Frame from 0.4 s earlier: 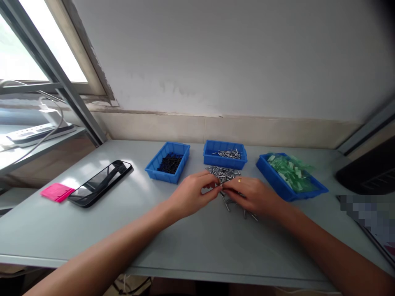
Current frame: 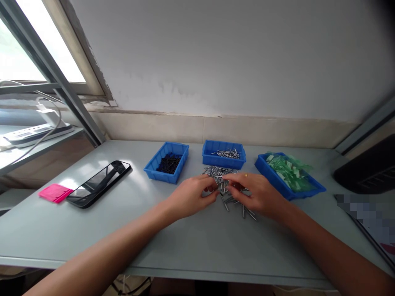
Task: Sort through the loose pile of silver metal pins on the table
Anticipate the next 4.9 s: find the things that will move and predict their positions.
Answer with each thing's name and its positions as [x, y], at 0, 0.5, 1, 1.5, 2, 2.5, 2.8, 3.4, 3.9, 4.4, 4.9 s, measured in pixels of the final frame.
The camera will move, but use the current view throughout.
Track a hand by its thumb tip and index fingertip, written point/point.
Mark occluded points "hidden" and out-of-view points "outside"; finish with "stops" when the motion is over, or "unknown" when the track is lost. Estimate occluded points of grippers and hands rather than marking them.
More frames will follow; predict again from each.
left hand: [217, 193]/[215, 196] [217, 196]/[214, 198] [219, 188]/[219, 189] [216, 193]/[217, 193] [216, 183]/[216, 185] [214, 179]/[215, 180] [215, 194]/[218, 188] [211, 192]/[210, 194] [211, 189]/[211, 190] [216, 190]/[217, 189] [216, 187]/[217, 187]
right hand: [230, 190]/[221, 182] [228, 194]/[218, 187] [226, 194]/[223, 194] [228, 193]/[218, 187] [231, 184]/[226, 182] [230, 192]/[226, 189] [236, 170]/[232, 158] [228, 190]/[220, 187] [227, 190]/[220, 186] [228, 189]/[221, 187] [228, 196]/[220, 192]

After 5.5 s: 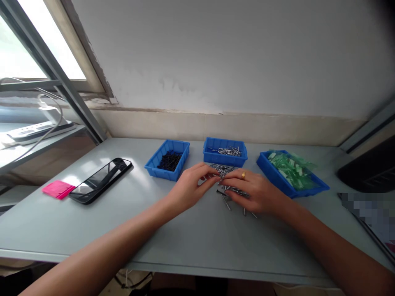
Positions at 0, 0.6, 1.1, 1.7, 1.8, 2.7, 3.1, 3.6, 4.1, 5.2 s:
silver metal pin: [222, 178] [224, 182] [221, 181] [224, 190] [223, 189] [220, 179] [222, 182] [221, 188] [221, 188] [222, 184]
left hand: [217, 179]/[219, 178] [220, 184]/[221, 184] [220, 182]/[220, 183] [222, 192]/[222, 193] [221, 190]/[221, 190] [219, 182]/[219, 181] [219, 184]/[219, 183] [220, 190]/[220, 191] [218, 191]/[219, 193] [220, 188]/[222, 185]
right hand: [230, 194]/[219, 187] [231, 192]/[226, 190] [227, 202]/[218, 195] [232, 197]/[226, 194] [232, 195]/[227, 193] [226, 199]/[217, 192] [232, 190]/[227, 186] [231, 195]/[224, 190] [231, 194]/[221, 187] [229, 189]/[224, 187]

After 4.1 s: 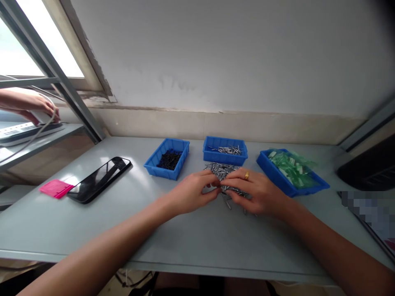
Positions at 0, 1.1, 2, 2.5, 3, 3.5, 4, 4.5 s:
silver metal pin: [221, 187] [222, 182] [223, 184] [222, 179] [223, 174] stops
left hand: [219, 189]/[219, 191] [221, 186]/[222, 184] [219, 189]/[218, 192] [216, 185]/[218, 185] [216, 177]/[217, 179] [215, 176]/[215, 180] [216, 176]/[216, 178] [219, 182]/[220, 177]
right hand: [231, 193]/[221, 186] [229, 188]/[224, 185] [230, 189]/[219, 180] [230, 183]/[226, 182] [233, 178]/[231, 178] [233, 179]/[229, 174] [234, 178]/[230, 178] [233, 179]/[229, 178]

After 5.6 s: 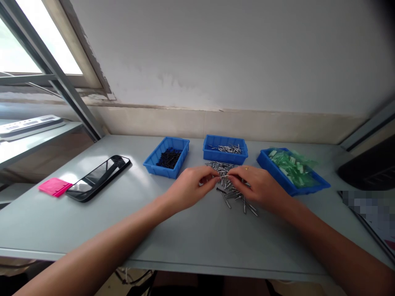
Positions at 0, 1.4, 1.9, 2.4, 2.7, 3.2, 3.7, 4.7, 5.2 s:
black screw: [221, 191] [221, 191] [219, 189] [218, 181] [220, 183] [221, 182] [222, 180] [223, 185] [226, 185]
left hand: [218, 180]/[219, 181] [216, 191]/[219, 187] [216, 192]/[216, 193] [215, 183]/[219, 180] [218, 187]/[220, 185] [217, 187]/[218, 187] [220, 184]/[222, 180] [224, 187]/[225, 189] [225, 188]/[225, 186]
right hand: [232, 180]/[228, 179] [235, 169]/[235, 147] [229, 184]/[222, 179] [229, 184]/[224, 185] [229, 185]/[224, 184] [231, 183]/[224, 178] [229, 184]/[225, 183] [230, 189]/[223, 186] [230, 187]/[227, 187]

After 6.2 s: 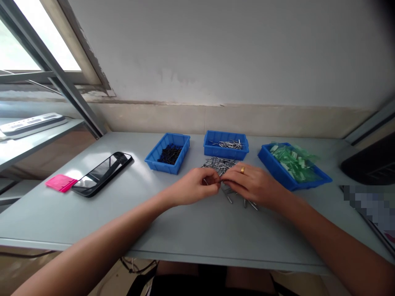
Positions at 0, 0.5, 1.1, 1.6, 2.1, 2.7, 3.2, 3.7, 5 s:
left hand: [218, 188]/[217, 191] [222, 179]/[222, 178] [224, 180]/[224, 177] [221, 178]/[221, 176] [221, 178]/[222, 178] [223, 180]/[222, 181] [223, 181]/[224, 184] [223, 179]/[224, 180] [220, 181]/[217, 181]

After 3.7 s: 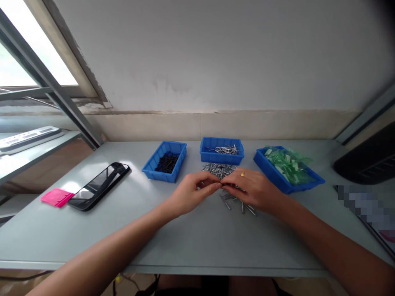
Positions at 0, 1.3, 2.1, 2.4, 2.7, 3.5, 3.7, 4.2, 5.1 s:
black screw: [221, 184] [216, 184] [220, 175] [214, 174] [205, 167] hidden hidden hidden hidden
left hand: [220, 185]/[221, 186] [217, 187]/[214, 187] [214, 181]/[218, 178] [211, 178]/[214, 175] [203, 171]/[207, 168] [175, 157]/[177, 151] [202, 176]/[205, 172] [201, 178]/[201, 180] [212, 182]/[217, 177]
right hand: [227, 188]/[221, 185] [224, 192]/[220, 182] [228, 182]/[225, 181] [228, 182]/[223, 178] [229, 177]/[224, 173] [232, 176]/[227, 174] [236, 178]/[232, 176] [228, 184]/[225, 183] [227, 181]/[223, 182]

